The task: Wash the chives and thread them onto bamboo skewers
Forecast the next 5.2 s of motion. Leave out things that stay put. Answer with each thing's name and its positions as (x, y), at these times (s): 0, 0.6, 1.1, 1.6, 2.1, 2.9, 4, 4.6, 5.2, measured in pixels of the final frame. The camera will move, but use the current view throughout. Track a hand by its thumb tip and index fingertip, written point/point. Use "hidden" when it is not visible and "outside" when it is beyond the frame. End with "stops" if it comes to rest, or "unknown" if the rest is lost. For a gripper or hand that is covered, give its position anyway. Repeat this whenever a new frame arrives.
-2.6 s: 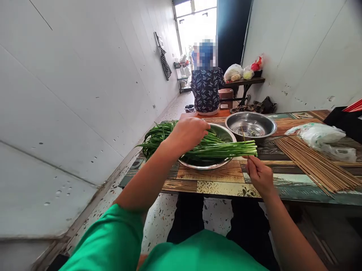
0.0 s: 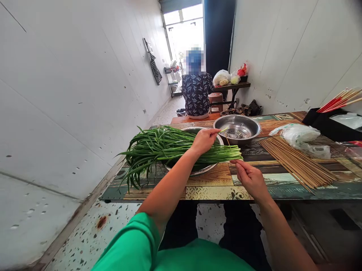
left hand: (215, 134)/(221, 131) (216, 134)/(221, 132) (215, 135)/(220, 132) (216, 134)/(220, 132) (216, 136)/(222, 134) (203, 145)/(201, 141) (218, 136)/(218, 136) stops

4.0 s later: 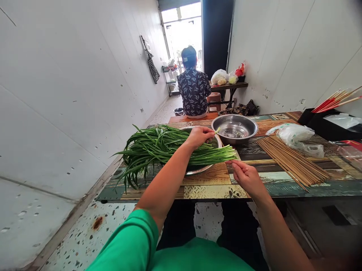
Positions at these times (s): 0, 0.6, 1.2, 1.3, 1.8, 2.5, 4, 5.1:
single chive stalk: (206, 134) (206, 134) (207, 135) (207, 135) (213, 143) hidden hidden hidden
left hand: (215, 135)/(216, 135) (214, 136)/(216, 135) (215, 137)/(217, 135) (216, 137)/(218, 135) (219, 145)/(223, 144) (200, 146)/(203, 146) (210, 136)/(217, 135) (202, 142)/(204, 142)

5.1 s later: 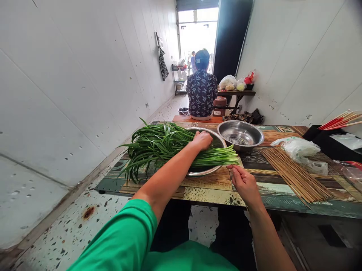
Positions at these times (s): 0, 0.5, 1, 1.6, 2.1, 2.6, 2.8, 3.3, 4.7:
left hand: (207, 144)/(209, 145) (213, 140)/(213, 139) (217, 138)/(222, 139) (216, 138)/(221, 138) (215, 139)/(222, 138) (220, 147)/(224, 147) (216, 135)/(219, 134) (220, 139)/(222, 141) (206, 145)/(207, 144)

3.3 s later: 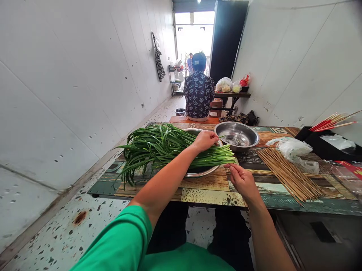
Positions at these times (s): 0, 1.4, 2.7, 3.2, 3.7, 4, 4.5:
left hand: (218, 140)/(219, 142) (203, 146)/(204, 145) (214, 139)/(218, 139) stops

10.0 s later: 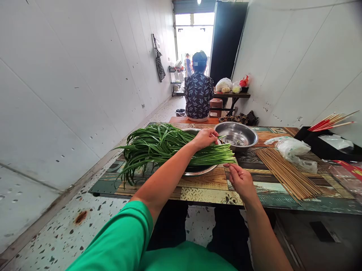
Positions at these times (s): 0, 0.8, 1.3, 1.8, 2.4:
left hand: (217, 139)/(218, 138) (218, 146)/(220, 145) (217, 139)/(219, 139) stops

